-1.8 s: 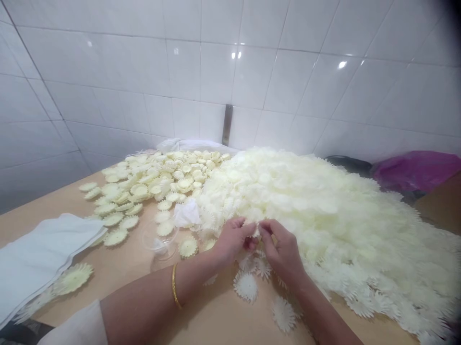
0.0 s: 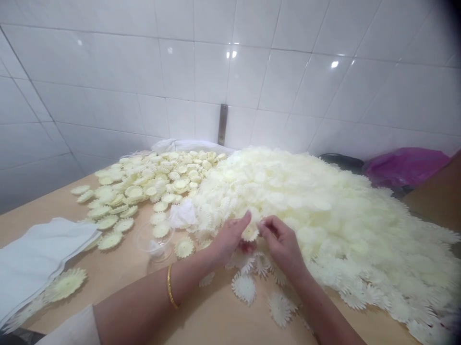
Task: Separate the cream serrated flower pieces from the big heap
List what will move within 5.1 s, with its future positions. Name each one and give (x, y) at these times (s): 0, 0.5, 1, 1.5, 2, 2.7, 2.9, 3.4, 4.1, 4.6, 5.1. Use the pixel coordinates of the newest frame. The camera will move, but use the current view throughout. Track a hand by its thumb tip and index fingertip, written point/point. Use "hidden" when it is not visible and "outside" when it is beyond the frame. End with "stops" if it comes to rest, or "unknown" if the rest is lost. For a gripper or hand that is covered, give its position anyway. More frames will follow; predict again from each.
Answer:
stack of cream serrated flower pieces: (250, 231) (256, 229) (255, 234) (249, 235) (256, 234) (254, 232) (250, 232) (253, 234) (256, 230) (260, 235) (248, 237)
left hand: (253, 214)/(255, 232) (264, 232)/(262, 234) (262, 228)/(260, 235) (255, 220)/(248, 236) (265, 234)/(264, 238) (261, 226)/(257, 235) (257, 222)/(248, 231) (257, 221)/(259, 233) (260, 226)/(259, 234) (263, 229)/(259, 237) (259, 226)/(247, 232)
right hand: (260, 224)/(263, 232) (270, 216)/(271, 230) (287, 209)/(287, 214) (250, 235)/(258, 235) (265, 220)/(271, 234) (283, 214)/(278, 218) (268, 221)/(267, 226) (258, 227)/(262, 234) (263, 224)/(264, 232) (293, 208)/(290, 218) (254, 232)/(260, 231)

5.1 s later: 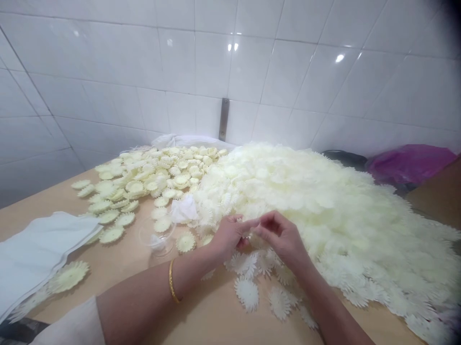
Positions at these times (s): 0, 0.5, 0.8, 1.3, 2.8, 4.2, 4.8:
stack of cream serrated flower pieces: (249, 232) (262, 231) (258, 239) (254, 228) (255, 233) (259, 231) (249, 229)
left hand: (260, 221)/(248, 228) (267, 230)/(255, 232) (266, 236)/(256, 235) (264, 227)/(254, 229) (266, 228)/(261, 228) (264, 230)/(260, 232) (258, 215)/(244, 225)
right hand: (255, 227)/(261, 227) (270, 213)/(275, 230) (288, 206)/(284, 225) (282, 207)/(279, 208) (262, 220)/(262, 228) (279, 210)/(279, 221) (276, 213)/(276, 211)

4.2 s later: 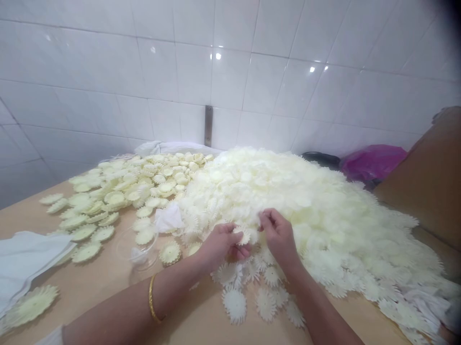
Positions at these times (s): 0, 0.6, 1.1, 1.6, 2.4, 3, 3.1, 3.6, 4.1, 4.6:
stack of cream serrated flower pieces: (244, 235) (234, 234) (242, 236) (242, 231) (243, 232) (220, 214) stops
left hand: (248, 234)/(245, 236) (242, 219)/(230, 230) (243, 224)/(240, 233) (245, 236)/(237, 233) (251, 237)/(244, 242) (227, 209)/(225, 214) (226, 207)/(223, 213) (224, 207)/(225, 211) (226, 209)/(228, 213) (228, 209)/(226, 214)
right hand: (261, 213)/(262, 223) (259, 216)/(259, 213) (246, 226)/(248, 234) (238, 232)/(239, 227) (271, 214)/(269, 223) (237, 276)/(226, 256) (233, 274)/(223, 254) (232, 218)/(227, 210) (230, 220)/(225, 216) (248, 185)/(245, 190)

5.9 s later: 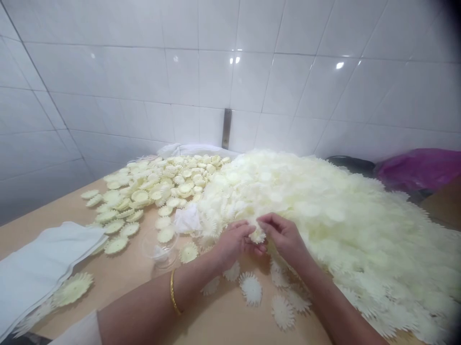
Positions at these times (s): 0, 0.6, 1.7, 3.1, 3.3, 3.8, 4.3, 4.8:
stack of cream serrated flower pieces: (257, 233) (255, 235) (257, 232) (255, 238) (252, 231) (250, 232) (248, 235) (254, 232)
left hand: (258, 226)/(259, 230) (256, 221)/(260, 234) (260, 226)/(255, 234) (267, 232)/(268, 238) (258, 224)/(261, 226) (255, 220)/(255, 232) (250, 216)/(255, 236) (253, 213)/(260, 236)
right hand: (260, 222)/(258, 227) (258, 227)/(254, 228) (264, 224)/(262, 232) (286, 206)/(284, 221) (279, 211)/(276, 212) (258, 227)/(260, 232) (256, 234)/(253, 235) (264, 218)/(267, 229)

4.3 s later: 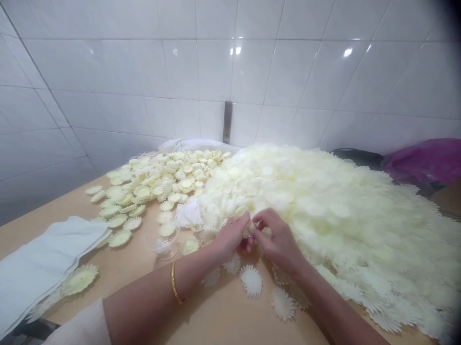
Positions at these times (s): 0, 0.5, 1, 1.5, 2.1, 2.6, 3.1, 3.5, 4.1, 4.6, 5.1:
left hand: (250, 210)/(255, 230) (253, 207)/(260, 229) (269, 226)/(264, 233) (262, 217)/(256, 229) (250, 208)/(257, 228) (262, 218)/(260, 231) (261, 216)/(253, 228) (251, 209)/(257, 230) (261, 216)/(255, 229) (263, 222)/(253, 232) (249, 207)/(255, 233)
right hand: (256, 228)/(254, 229) (264, 212)/(268, 223) (288, 202)/(289, 209) (275, 208)/(273, 214) (258, 220)/(262, 229) (287, 200)/(285, 214) (261, 217)/(263, 222) (255, 222)/(259, 229) (277, 204)/(280, 210) (256, 222)/(258, 221) (253, 229)/(259, 230)

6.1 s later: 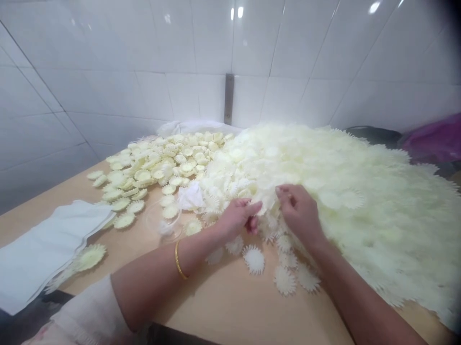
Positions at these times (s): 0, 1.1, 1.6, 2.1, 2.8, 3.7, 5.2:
stack of cream serrated flower pieces: (256, 205) (259, 211) (261, 214) (255, 210) (257, 217) (263, 206) (260, 206)
left hand: (267, 203)/(255, 214) (268, 205)/(269, 215) (268, 205)/(269, 213) (264, 200)/(261, 212) (266, 204)/(268, 218) (267, 208)/(264, 211) (261, 195)/(259, 211)
right hand: (280, 190)/(276, 192) (267, 196)/(271, 213) (286, 186)/(287, 195) (260, 204)/(269, 204) (254, 220)/(264, 213) (268, 198)/(275, 213) (266, 196)/(272, 208)

